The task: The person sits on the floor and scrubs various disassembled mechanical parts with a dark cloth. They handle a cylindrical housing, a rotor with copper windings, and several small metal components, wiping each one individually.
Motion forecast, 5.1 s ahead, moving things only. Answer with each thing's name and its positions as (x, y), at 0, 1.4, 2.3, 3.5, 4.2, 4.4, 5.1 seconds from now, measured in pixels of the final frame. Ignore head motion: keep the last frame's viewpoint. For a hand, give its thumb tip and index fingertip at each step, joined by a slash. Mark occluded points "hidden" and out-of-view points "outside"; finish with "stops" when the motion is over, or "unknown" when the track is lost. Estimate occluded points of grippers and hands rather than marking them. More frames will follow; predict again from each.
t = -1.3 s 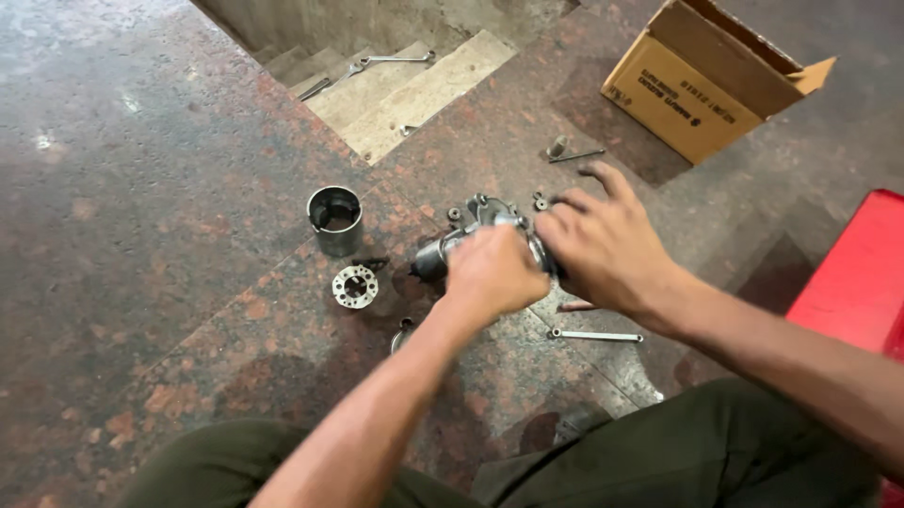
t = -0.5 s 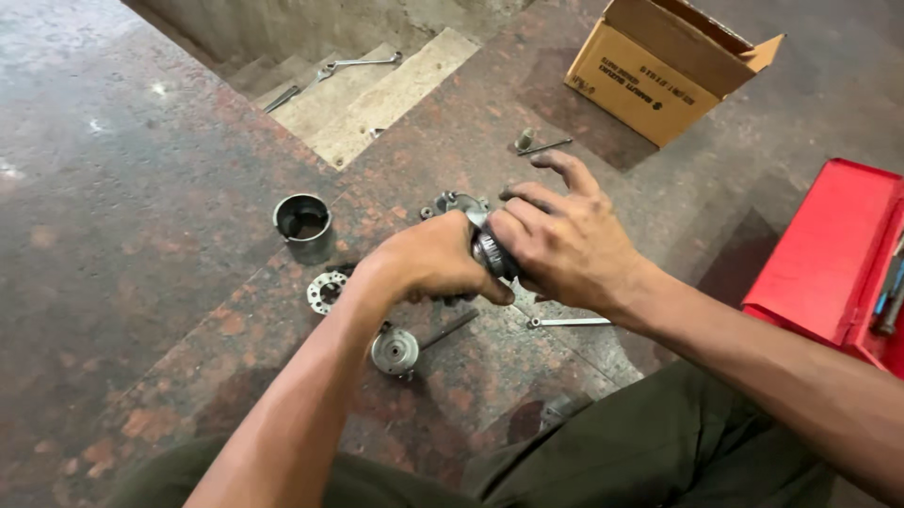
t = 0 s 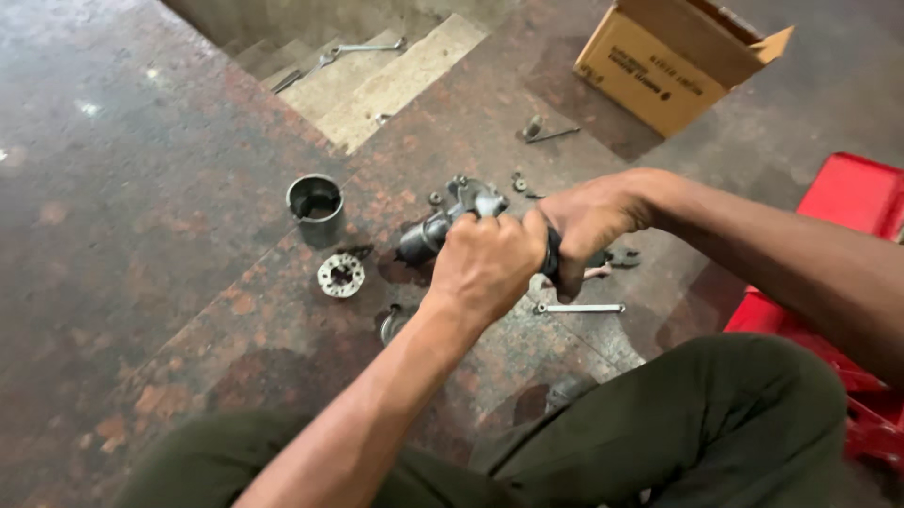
metal rotor with copper end: (534, 243) (495, 211) (502, 261) (593, 217) (654, 141) (633, 137) (621, 163)
dark abrasive cloth: (552, 251) (631, 191) (571, 219) (640, 180) (761, 139) (735, 165) (688, 166)
left hand: (510, 242)/(510, 236) (476, 234)/(463, 213) (520, 280)/(479, 277) (570, 202)/(595, 209) (596, 122)/(654, 117) (567, 115)/(655, 118) (527, 109)/(641, 91)
right hand: (554, 270)/(544, 241) (602, 204)/(595, 183) (591, 215)/(565, 218) (640, 194)/(630, 168) (799, 149)/(758, 115) (773, 169)/(739, 153) (695, 170)/(727, 106)

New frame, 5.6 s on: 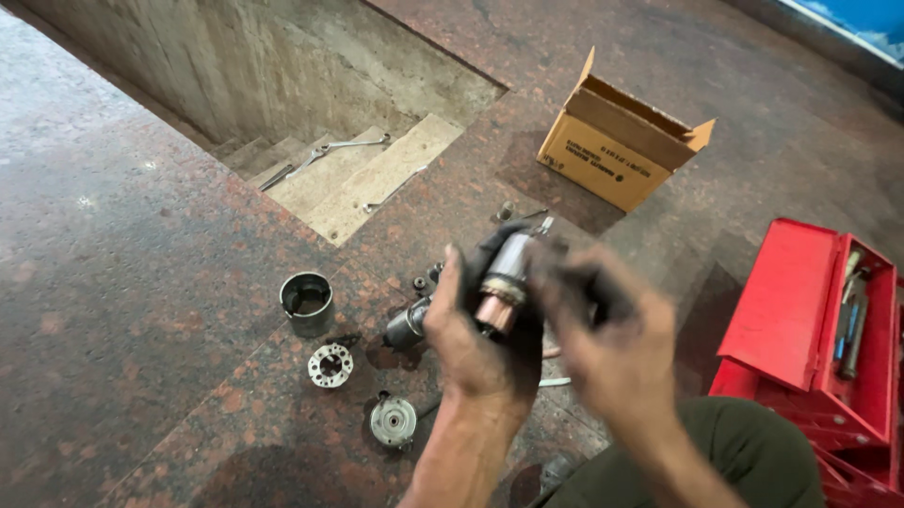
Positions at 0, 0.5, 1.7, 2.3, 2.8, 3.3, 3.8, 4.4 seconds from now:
metal rotor with copper end: (511, 268) (509, 280) (503, 274) (507, 283) (504, 285) (504, 287) stops
dark abrasive cloth: (548, 264) (543, 272) (551, 251) (535, 248) (530, 260) (529, 264) (537, 252) (540, 248)
left hand: (446, 250)/(520, 228) (437, 257)/(511, 229) (404, 251)/(500, 225) (413, 251)/(513, 231) stops

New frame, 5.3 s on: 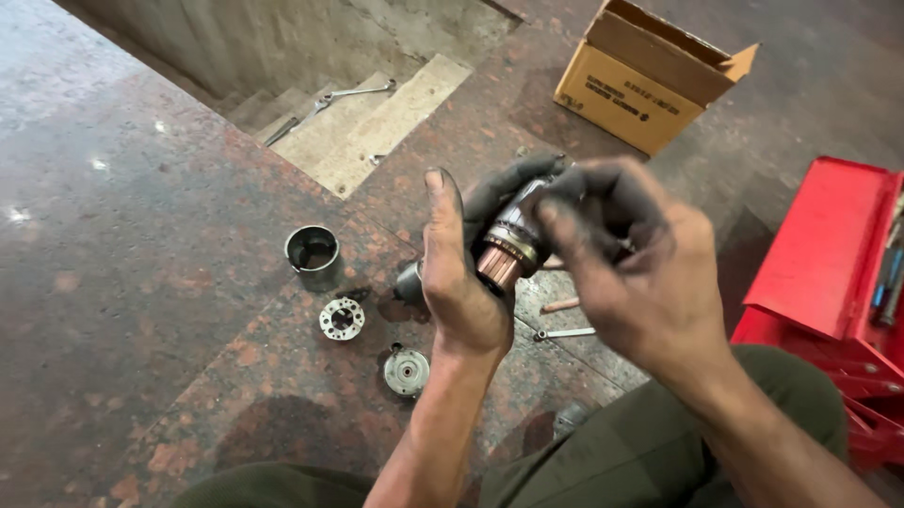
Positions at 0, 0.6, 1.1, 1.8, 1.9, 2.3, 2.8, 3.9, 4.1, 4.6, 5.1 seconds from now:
metal rotor with copper end: (523, 226) (516, 225) (515, 230) (521, 231) (519, 232) (519, 232) (517, 227) (520, 227) (523, 224) (521, 208) (528, 212)
dark abrasive cloth: (542, 207) (540, 202) (542, 187) (539, 211) (550, 186) (553, 184) (533, 219) (555, 192) (560, 190) (690, 165) (577, 197)
left hand: (422, 184)/(534, 161) (418, 182)/(526, 159) (422, 185)/(525, 166) (431, 188)/(510, 146) (426, 187)/(508, 146) (404, 195)/(523, 168) (406, 200)/(521, 176) (413, 199)/(535, 179) (417, 196)/(540, 177) (426, 180)/(521, 165) (430, 169)/(531, 158)
right hand: (555, 201)/(562, 185) (554, 196)/(561, 182) (548, 201)/(553, 184) (551, 204)/(559, 188) (554, 197)/(561, 183) (549, 199)/(564, 185) (548, 205)/(563, 191) (560, 204)/(575, 191) (561, 203)/(580, 187) (691, 140)/(688, 150) (585, 186)/(598, 173)

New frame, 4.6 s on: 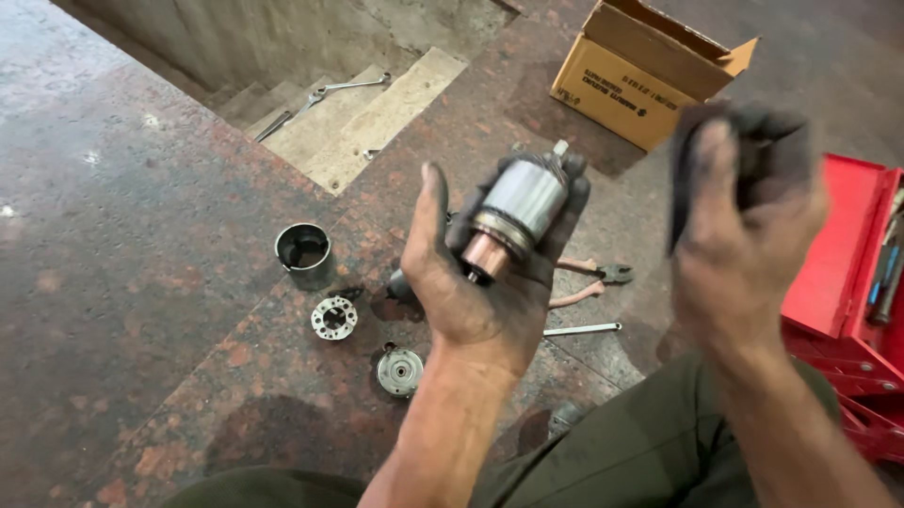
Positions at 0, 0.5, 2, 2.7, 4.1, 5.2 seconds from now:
metal rotor with copper end: (517, 206) (524, 210) (503, 208) (501, 203) (503, 230) (501, 218)
dark abrasive cloth: (689, 162) (574, 195) (550, 204) (561, 204) (523, 173) (523, 163)
left hand: (420, 178)/(517, 163) (424, 168)/(528, 156) (407, 183)/(500, 171) (414, 174)/(508, 166) (401, 204)/(495, 183) (405, 203)/(498, 190)
right hand: (690, 137)/(687, 146) (583, 184)/(596, 171) (580, 182)/(591, 187) (581, 165)/(592, 175) (522, 176)/(537, 176) (518, 168)/(534, 164)

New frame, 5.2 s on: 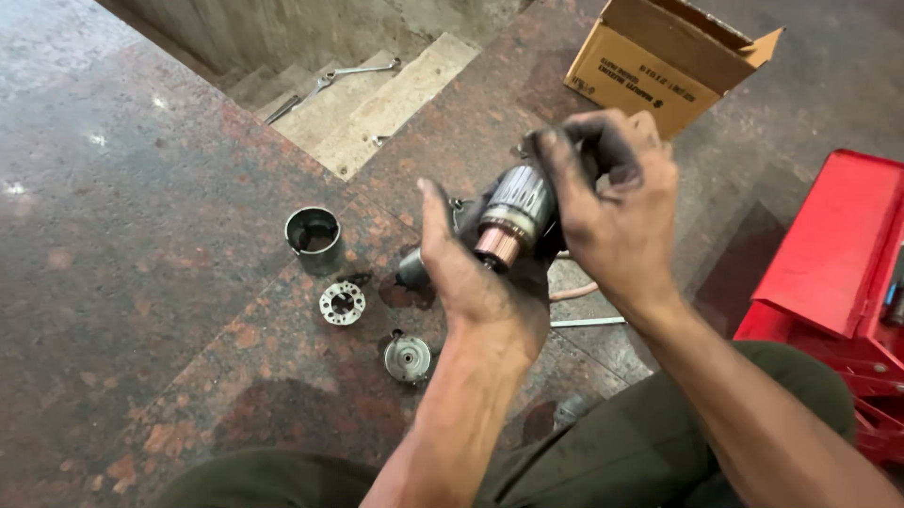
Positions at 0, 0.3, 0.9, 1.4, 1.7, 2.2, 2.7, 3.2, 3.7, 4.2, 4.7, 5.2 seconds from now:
metal rotor with copper end: (517, 206) (509, 208) (531, 203) (544, 213) (556, 211) (537, 216) (530, 209) (535, 215) (531, 222) stops
dark abrasive cloth: (542, 150) (525, 178) (567, 170) (556, 149) (559, 149) (559, 209) (553, 164) (559, 150) (552, 174) (560, 218) (557, 215) (553, 194)
left hand: (420, 188)/(514, 177) (420, 184)/(526, 163) (471, 172)/(523, 155) (461, 169)/(545, 156) (465, 175)/(558, 164) (457, 188)/(541, 176) (441, 186)/(543, 164) (441, 187)/(530, 171) (441, 192)/(533, 178) (447, 188)/(540, 179) (436, 193)/(525, 185) (442, 196)/(525, 185)
right hand: (537, 154)/(553, 151) (532, 165)/(550, 159) (579, 143)/(593, 142) (564, 140)/(577, 135) (567, 147)/(584, 139) (564, 188)/(582, 186) (546, 168)/(573, 177) (559, 154)/(578, 161) (549, 172)/(573, 177) (556, 186)/(583, 185) (557, 193)/(578, 197) (549, 192)/(575, 199)

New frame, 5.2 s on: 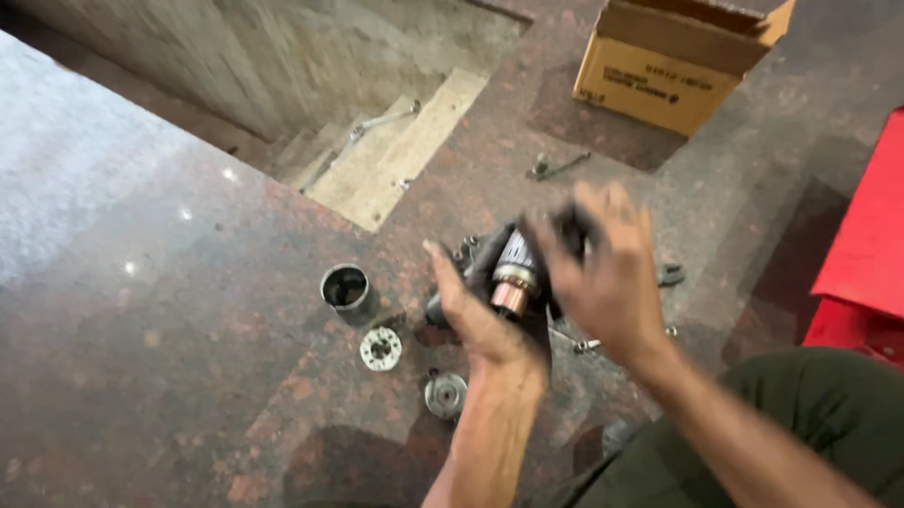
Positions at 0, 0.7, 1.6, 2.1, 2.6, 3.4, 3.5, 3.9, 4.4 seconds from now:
metal rotor with copper end: (518, 264) (518, 254) (528, 262) (536, 272) (521, 266) (516, 260) (528, 268) stops
dark abrasive cloth: (534, 234) (626, 248) (551, 240) (548, 212) (545, 241) (534, 266) (537, 228) (548, 233) (536, 204)
left hand: (427, 251)/(509, 226) (443, 233)/(516, 224) (454, 228)/(524, 219) (453, 239)/(514, 234) (442, 235)/(511, 226) (434, 227)/(517, 215) (448, 233)/(528, 222) (441, 237)/(526, 225) (440, 233)/(513, 226)
right hand: (529, 234)/(558, 237) (642, 205)/(629, 209) (557, 236)/(570, 223) (552, 214)/(580, 215) (539, 225)/(568, 228) (538, 239)/(562, 241) (536, 220)/(562, 224) (542, 234)/(569, 235) (539, 205)/(569, 209)

